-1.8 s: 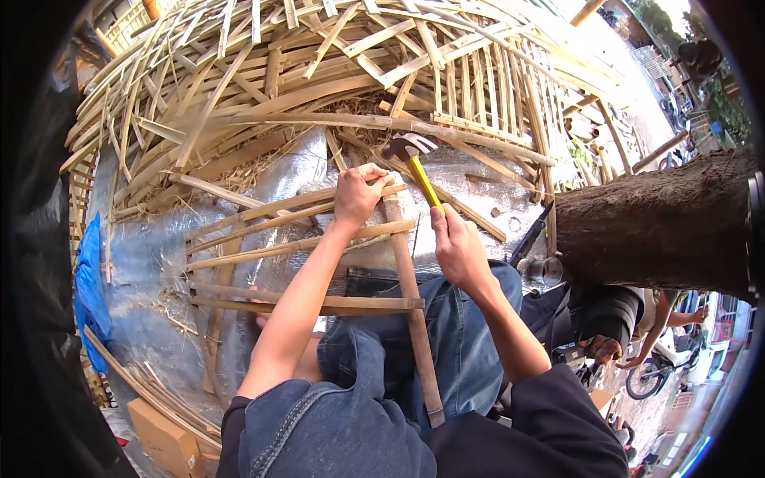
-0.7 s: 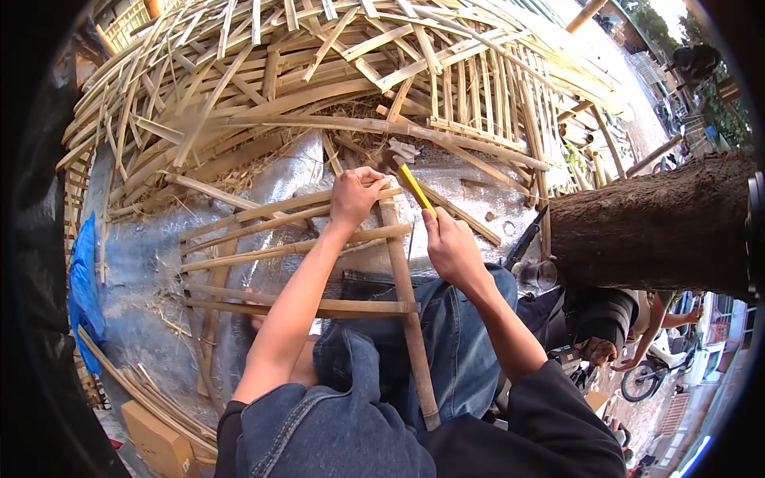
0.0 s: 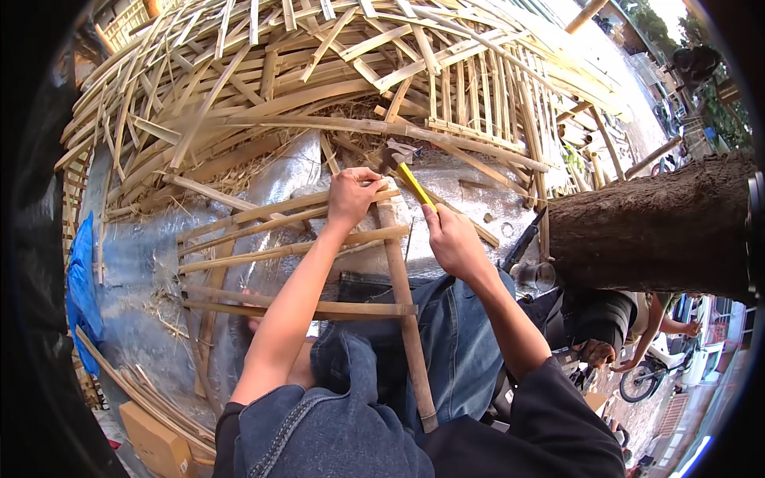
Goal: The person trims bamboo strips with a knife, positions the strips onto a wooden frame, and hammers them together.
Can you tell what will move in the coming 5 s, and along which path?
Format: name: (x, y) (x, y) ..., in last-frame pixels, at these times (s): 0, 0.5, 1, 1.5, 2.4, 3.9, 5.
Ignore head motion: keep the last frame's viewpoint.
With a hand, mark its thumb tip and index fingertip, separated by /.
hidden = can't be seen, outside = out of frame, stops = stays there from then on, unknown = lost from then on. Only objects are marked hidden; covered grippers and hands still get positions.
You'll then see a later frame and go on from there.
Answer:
left hand: (382, 180)/(379, 179) (380, 181)/(375, 178) (380, 181)/(376, 178) (380, 180)/(376, 179) (372, 188)/(359, 183) (366, 188)/(360, 184) (364, 189)/(360, 185)

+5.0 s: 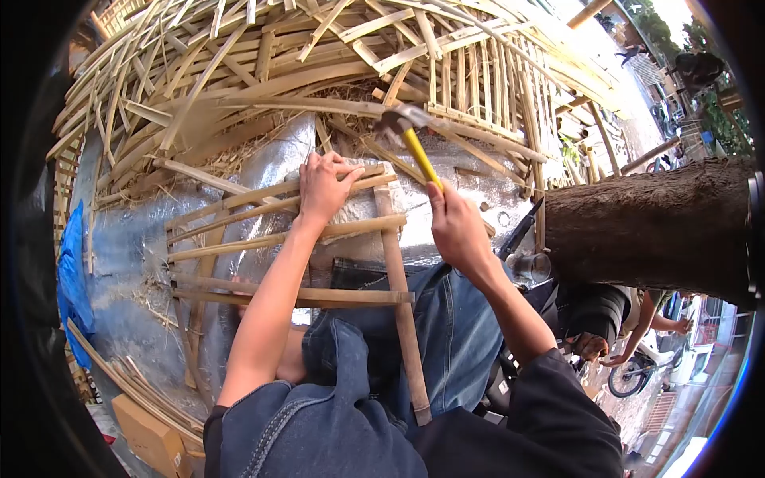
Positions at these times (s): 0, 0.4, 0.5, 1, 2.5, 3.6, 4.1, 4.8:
yellow-handled claw hammer: (421, 157) (436, 155) (415, 173) (436, 154) (414, 170) (442, 142) (413, 125) (403, 158)
bamboo slat frame: (290, 241) (291, 241) (291, 242) (290, 242) (291, 243) (324, 241) (328, 241) (299, 246)
left hand: (360, 173)/(356, 169) (360, 172)/(357, 168) (359, 172)/(356, 168) (359, 174)/(354, 167) (359, 174)/(355, 167) (345, 172)/(340, 163) (345, 169)/(343, 159) (341, 173)/(313, 150)
right hand: (428, 189)/(433, 205) (439, 190)/(443, 201) (426, 198)/(434, 208) (440, 187)/(444, 201) (424, 192)/(434, 204) (427, 170)/(426, 184) (383, 160)/(396, 159) (421, 175)/(421, 184)

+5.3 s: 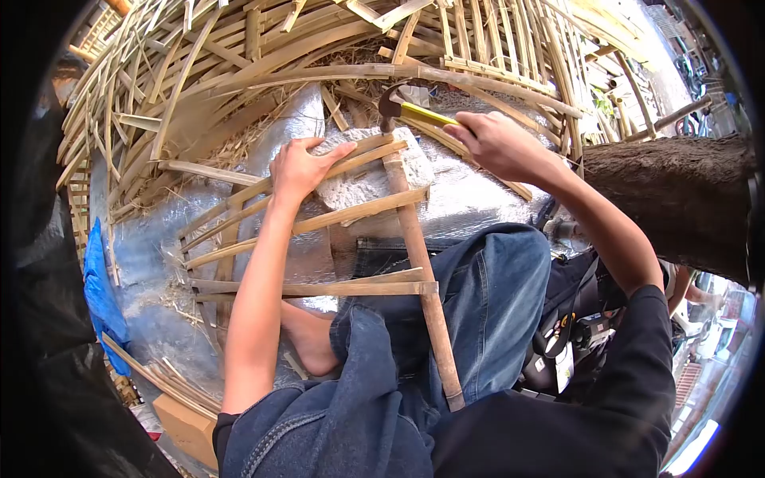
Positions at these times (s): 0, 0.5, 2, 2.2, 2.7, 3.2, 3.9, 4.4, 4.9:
yellow-handled claw hammer: (428, 116) (428, 69) (421, 152) (441, 118) (431, 124) (480, 159) (478, 182) (440, 183) (437, 179)
bamboo slat frame: (313, 231) (314, 230) (316, 231) (316, 232) (317, 235) (325, 235) (344, 231) (294, 253) (289, 246)
left hand: (353, 149)/(317, 142) (351, 148)/(318, 145) (352, 149)/(318, 146) (352, 149)/(318, 144) (350, 151)/(317, 145) (369, 169)/(343, 145) (363, 179)/(364, 166) (366, 180)/(361, 171) (363, 181)/(358, 169)
right hand: (448, 123)/(462, 133) (448, 99)/(458, 115) (440, 171)/(454, 177) (450, 156)/(460, 164) (448, 156)/(460, 162) (485, 190)/(483, 197) (478, 207)/(474, 210) (419, 231)/(442, 223) (418, 232)/(439, 216)

